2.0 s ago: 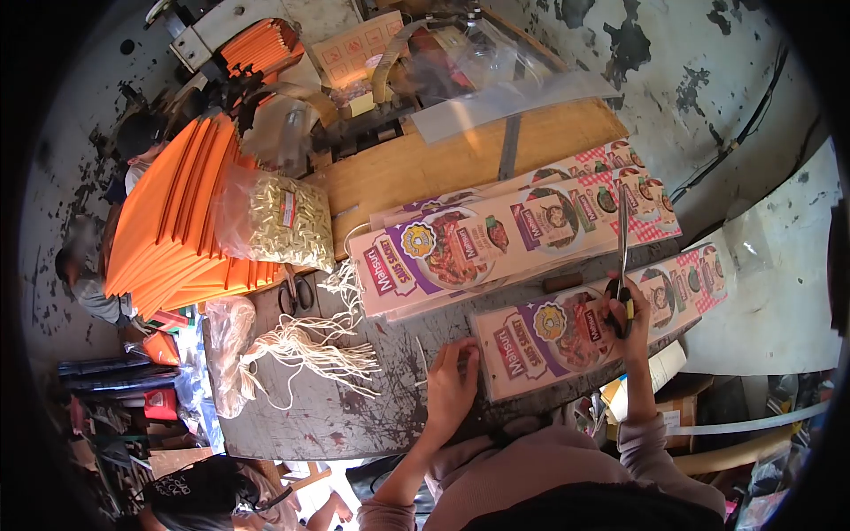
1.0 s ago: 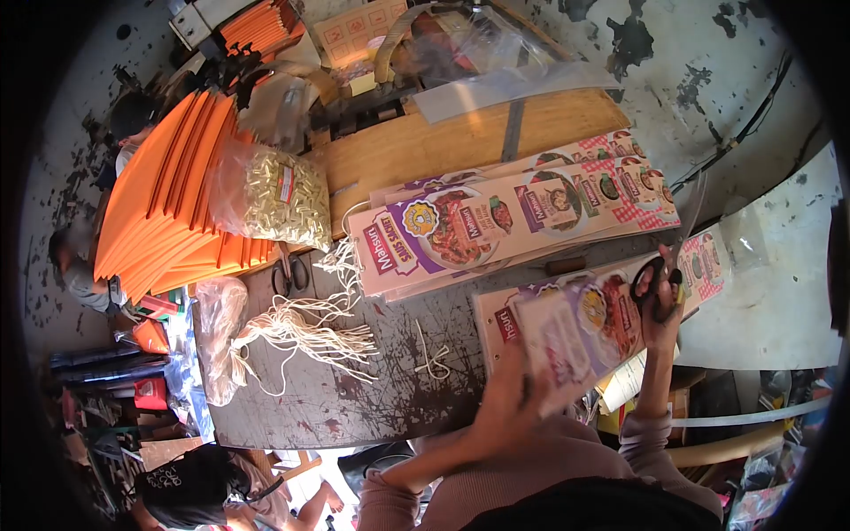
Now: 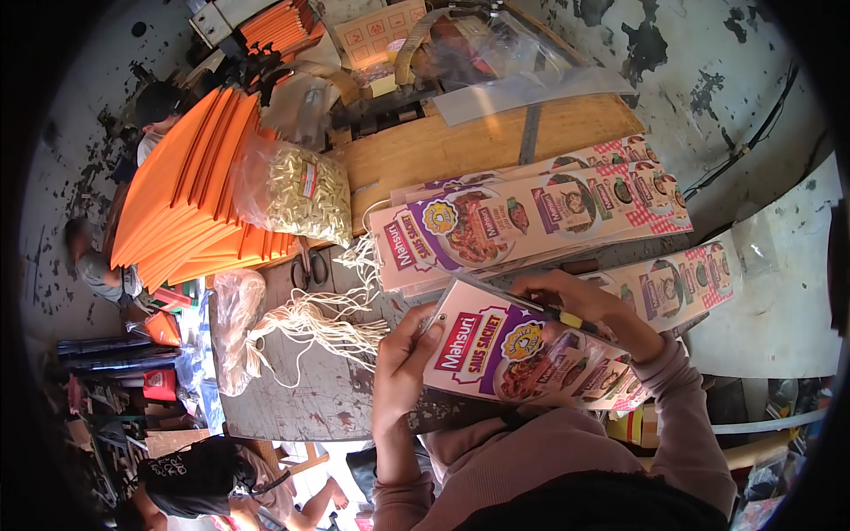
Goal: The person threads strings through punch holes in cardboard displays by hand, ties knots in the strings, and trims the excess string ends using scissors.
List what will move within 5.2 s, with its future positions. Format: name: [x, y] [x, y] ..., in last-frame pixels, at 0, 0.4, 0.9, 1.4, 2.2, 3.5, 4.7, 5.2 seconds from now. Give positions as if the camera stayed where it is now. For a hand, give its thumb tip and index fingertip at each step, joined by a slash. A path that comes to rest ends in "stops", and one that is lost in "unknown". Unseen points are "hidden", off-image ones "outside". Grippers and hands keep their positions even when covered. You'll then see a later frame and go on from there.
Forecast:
large scissors with black and yellow handles: [526, 304] [519, 302] [518, 302] [516, 302] [550, 283] [548, 395] hidden [550, 390]
pink Mahsuri cardboard display: [551, 360] [549, 358] [547, 356] [547, 355] [537, 369] [603, 300] stops
short white string: hidden hidden hidden hidden hidden [424, 332] hidden [572, 332]
left hand: [436, 327]/[442, 305] [436, 322]/[438, 299] [433, 323]/[437, 302] [433, 322]/[438, 302] [434, 356]/[437, 343] [434, 361]/[424, 341] [497, 387]/[498, 372] [469, 387]/[469, 386]
right hand: [538, 345]/[511, 303] [531, 342]/[508, 295] [528, 342]/[508, 301] [523, 339]/[509, 301] [555, 325]/[541, 294] [581, 402]/[562, 382] [529, 398]/[517, 378] [697, 242]/[678, 236]

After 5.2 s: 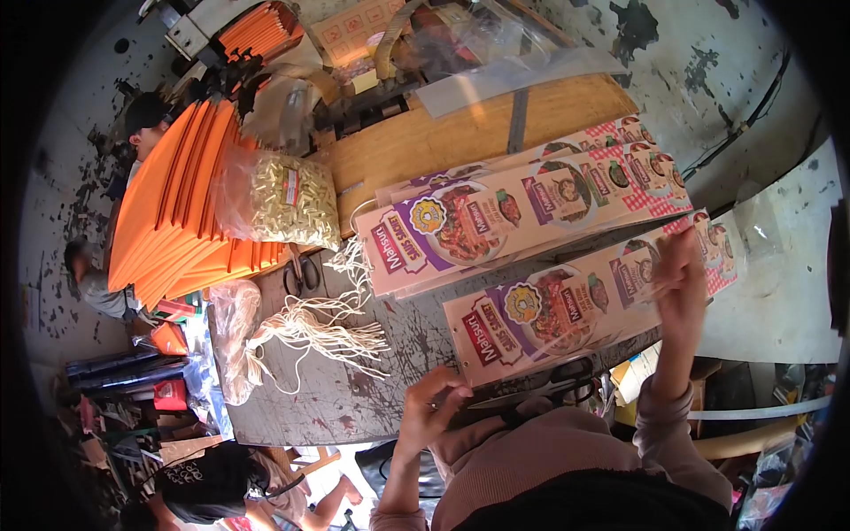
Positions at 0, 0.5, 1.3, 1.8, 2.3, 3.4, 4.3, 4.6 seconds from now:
short white string: [564, 335] [465, 375] hidden hidden hidden [483, 354] [448, 347] [438, 345]
left hand: [464, 390]/[464, 389] [453, 365]/[460, 355] [458, 367]/[466, 360] [457, 368]/[461, 360] [458, 370]/[463, 357] [442, 357]/[448, 355] [428, 340]/[425, 330] [426, 339]/[424, 329]
right hand: [699, 231]/[678, 225] [497, 363]/[496, 352] [476, 377]/[474, 363] [464, 374]/[479, 361] [461, 375]/[477, 366] [492, 371]/[511, 353] [463, 350]/[469, 331] [447, 347]/[445, 334]

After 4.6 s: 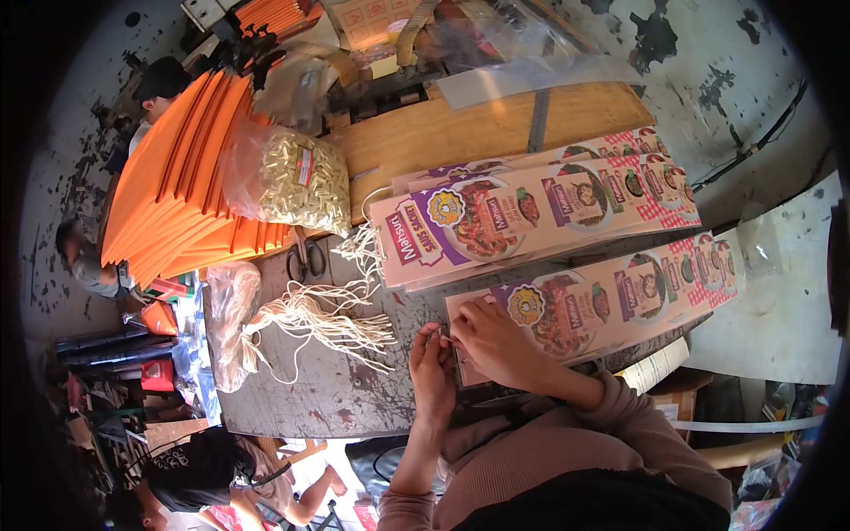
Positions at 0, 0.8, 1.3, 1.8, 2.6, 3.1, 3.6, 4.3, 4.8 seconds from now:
short white string: [449, 341] [462, 356] [455, 359] [453, 360] [471, 351] [437, 341] [440, 325] stops
left hand: [436, 335]/[435, 324] [443, 328]/[444, 316] [444, 326]/[449, 316] [445, 327]/[452, 320] [442, 319]/[449, 318] [420, 327]/[426, 326] [423, 320]/[442, 304] [396, 329]/[443, 284] [397, 336]/[433, 284]
right hand: [459, 344]/[459, 330] [470, 326]/[469, 316] [475, 334]/[466, 318] [474, 338]/[464, 319] [476, 324]/[489, 309] [504, 303]/[506, 283] [456, 334]/[457, 321] [442, 339]/[446, 325] [446, 336]/[448, 324]

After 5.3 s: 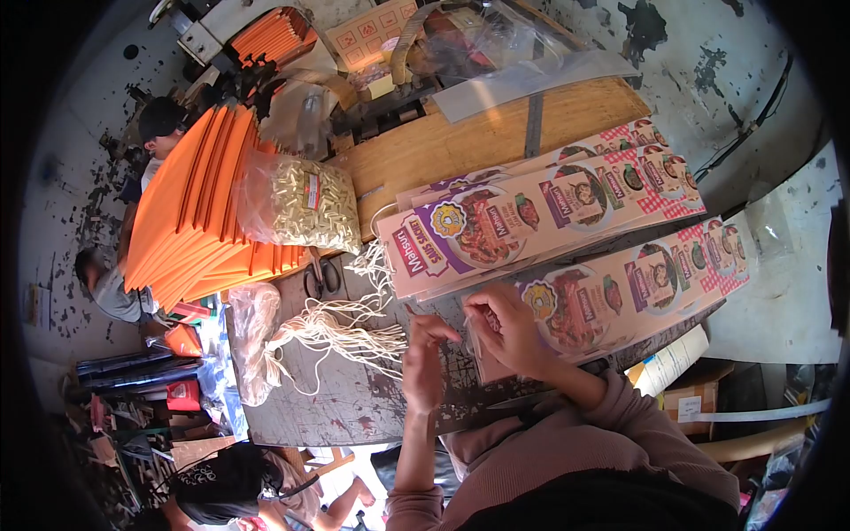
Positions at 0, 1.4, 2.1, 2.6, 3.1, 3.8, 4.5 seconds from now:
pink Mahsuri cardboard display: [612, 293] [609, 289] [609, 287] [609, 290] [614, 288] [531, 202] [529, 191]
short white string: [458, 332] [443, 326] [446, 326] [439, 326] [435, 321] [359, 247] [372, 232]
left hand: [412, 345]/[446, 315] [448, 328]/[441, 315] [447, 328]/[447, 322] [443, 329]/[435, 314] [427, 320]/[424, 314] [333, 270]/[320, 254] [499, 306]/[494, 297]
right hand: [468, 316]/[471, 310] [456, 330]/[457, 320] [459, 329]/[458, 319] [462, 330]/[451, 304] [458, 356]/[453, 317] [530, 253]/[520, 209] [554, 346]/[547, 335]

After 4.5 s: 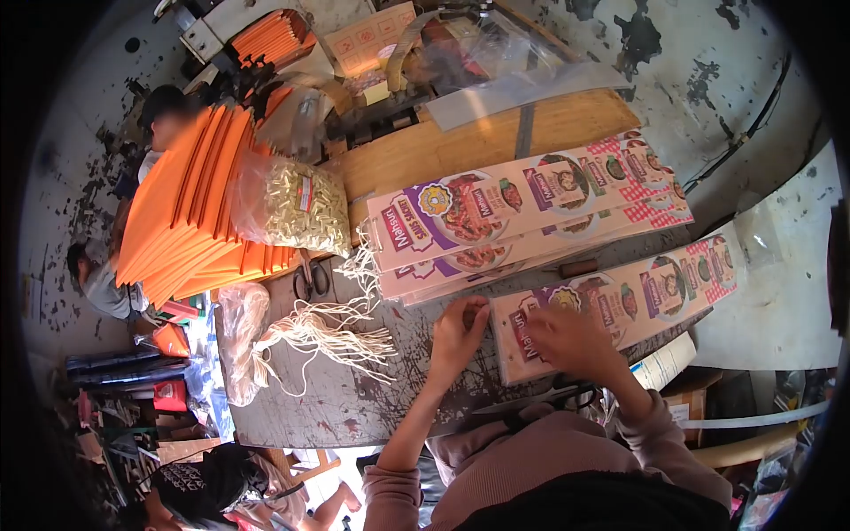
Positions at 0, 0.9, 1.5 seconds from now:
large scissors with black and yellow handles: [550, 394] [538, 398] [642, 244]
pink Mahsuri cardboard display: [626, 300] [632, 293] [557, 350]
left hand: [485, 311]/[480, 302] [494, 274]/[499, 271] [479, 252]/[478, 230]
right hand: [539, 351]/[532, 339] [571, 401]/[551, 388] [630, 343]/[623, 250]

